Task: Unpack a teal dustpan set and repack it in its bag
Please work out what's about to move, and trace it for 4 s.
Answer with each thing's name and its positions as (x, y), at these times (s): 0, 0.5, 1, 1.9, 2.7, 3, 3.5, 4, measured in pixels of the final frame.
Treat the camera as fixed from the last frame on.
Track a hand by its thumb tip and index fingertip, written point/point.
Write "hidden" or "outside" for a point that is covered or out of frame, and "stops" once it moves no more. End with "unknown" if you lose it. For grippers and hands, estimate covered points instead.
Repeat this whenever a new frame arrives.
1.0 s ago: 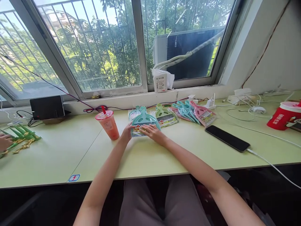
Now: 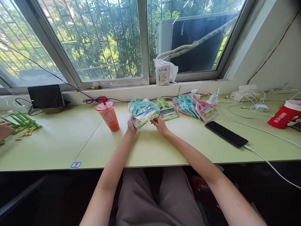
teal dustpan: (143, 112) (145, 113) (149, 114) (150, 119) (164, 105) (159, 109) (148, 114) (138, 110)
teal hand brush: (142, 110) (145, 112) (147, 112) (149, 117) (164, 103) (159, 107) (147, 114) (139, 111)
colorful paper label card: (146, 119) (148, 120) (153, 122) (157, 120) (170, 109) (165, 113) (157, 123) (154, 146)
clear plastic bag: (144, 114) (144, 115) (147, 116) (144, 119) (123, 107) (121, 117) stops
left hand: (132, 114)/(136, 110) (134, 112)/(135, 108) (134, 112)/(138, 111) (138, 114)/(138, 115) (128, 114)/(130, 114) (136, 116)/(137, 118) (138, 113)/(141, 114) (132, 117)/(133, 114)
right hand: (150, 119)/(150, 121) (150, 119)/(149, 125) (154, 118)/(156, 118) (157, 117)/(158, 115) (172, 107)/(174, 107) (167, 110)/(169, 109) (155, 120)/(157, 119) (153, 120)/(153, 116)

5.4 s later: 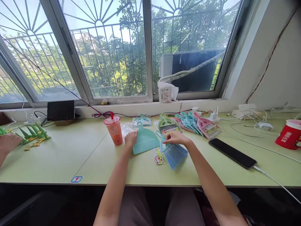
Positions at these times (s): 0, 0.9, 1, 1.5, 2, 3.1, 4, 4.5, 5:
teal dustpan: (145, 141) (145, 145) (145, 145) (145, 145) (145, 145) (154, 141) (156, 140) (150, 126) (143, 126)
teal hand brush: (172, 153) (169, 156) (169, 156) (169, 156) (169, 155) (155, 140) (156, 140) (151, 127) (143, 127)
left hand: (136, 131)/(136, 135) (137, 134)/(136, 137) (137, 134)/(136, 137) (137, 134)/(136, 135) (138, 134)/(136, 136) (153, 133)/(152, 130) (154, 132)/(155, 130) (143, 127)/(143, 131) (137, 126)/(137, 128)
right hand: (163, 142)/(169, 143) (162, 142)/(166, 145) (162, 139)/(166, 142) (168, 129)/(170, 134) (162, 143)/(169, 146) (157, 133)/(160, 135) (158, 130)/(158, 129) (168, 124)/(164, 122) (160, 160)/(154, 155)

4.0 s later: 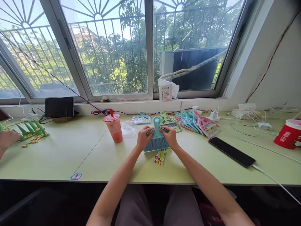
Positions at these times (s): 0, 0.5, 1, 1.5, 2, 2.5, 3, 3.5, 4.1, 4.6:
teal dustpan: (156, 138) (150, 124) (143, 124) (147, 126) (158, 129) (161, 130) (149, 124) (153, 126) (156, 126) (159, 126)
teal hand brush: (157, 138) (151, 125) (144, 125) (147, 127) (158, 128) (160, 129) (148, 123) (152, 123) (156, 123) (159, 123)
colorful paper label card: (160, 158) (160, 158) (159, 156) (161, 149) (158, 138) (158, 142) (155, 131) (159, 131) (162, 128) (164, 127)
left hand: (154, 131)/(155, 129) (143, 126)/(143, 129) (137, 124)/(137, 126) (141, 126)/(140, 128) (153, 130)/(153, 131) (157, 137)/(156, 134) (147, 129)/(145, 128) (150, 130)/(149, 128) (143, 125)/(146, 127) (136, 133)/(134, 128)
right hand: (158, 128)/(158, 128) (169, 123)/(165, 121) (160, 159)/(153, 153) (153, 144)/(153, 139) (155, 137)/(155, 131) (155, 138)/(156, 133) (157, 130)/(157, 138) (157, 132)/(157, 132) (161, 130)/(161, 131) (163, 129)/(164, 130)

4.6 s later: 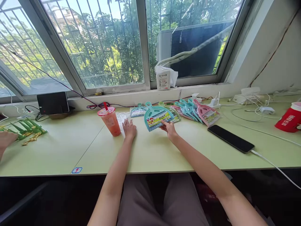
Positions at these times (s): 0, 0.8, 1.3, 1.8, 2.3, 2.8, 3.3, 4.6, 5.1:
clear plastic bag: (124, 121) (137, 125) (137, 124) (138, 127) (139, 127) (139, 126) (136, 121) (146, 109) (148, 109)
left hand: (134, 126)/(132, 120) (145, 127)/(145, 123) (143, 125)/(148, 128) (139, 127)/(143, 131) (141, 129)/(145, 132) (144, 132)/(150, 129) (133, 125)/(135, 126) (143, 121)/(144, 115) (140, 117)/(143, 118)

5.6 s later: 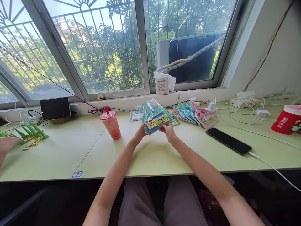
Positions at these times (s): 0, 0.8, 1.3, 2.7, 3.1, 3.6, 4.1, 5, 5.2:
clear plastic bag: (152, 112) (150, 115) (151, 115) (152, 116) (154, 117) (155, 116) (154, 118) (152, 120) (153, 121)
left hand: (146, 123)/(149, 121) (147, 125)/(141, 121) (147, 124)/(140, 121) (151, 128)/(150, 124) (152, 129)/(150, 124) (154, 131)/(158, 128) (153, 128)/(153, 125) (152, 129)/(151, 126) (152, 130)/(152, 127)

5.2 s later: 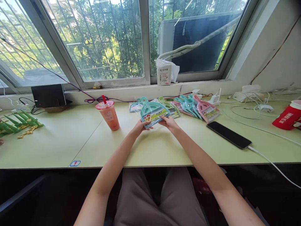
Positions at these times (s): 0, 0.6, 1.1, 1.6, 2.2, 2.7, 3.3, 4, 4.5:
teal dustpan: (153, 113) (147, 111) (151, 114) (152, 118) (152, 113) (154, 112) (152, 111) (187, 99) (188, 102)
teal hand brush: (152, 111) (146, 110) (150, 113) (152, 116) (151, 111) (153, 109) (152, 108) (189, 97) (189, 99)
colorful paper label card: (156, 116) (149, 113) (153, 116) (154, 119) (154, 116) (156, 114) (154, 114) (186, 104) (186, 105)
clear plastic bag: (153, 112) (148, 112) (152, 115) (153, 118) (152, 114) (155, 112) (153, 112) (187, 101) (187, 102)
left hand: (152, 122)/(151, 119) (144, 118)/(142, 114) (146, 118)/(148, 118) (147, 123)/(147, 121) (149, 126)/(145, 115) (149, 119)/(145, 110) (145, 114)/(144, 115) (165, 127)/(165, 115) (159, 117)/(159, 118)
right hand: (159, 115)/(160, 116) (162, 112)/(159, 113) (162, 113)/(161, 114) (161, 114)/(160, 115) (161, 114)/(160, 115) (162, 113)/(164, 113) (160, 114)/(161, 113) (191, 110)/(192, 108) (192, 111)/(194, 108)

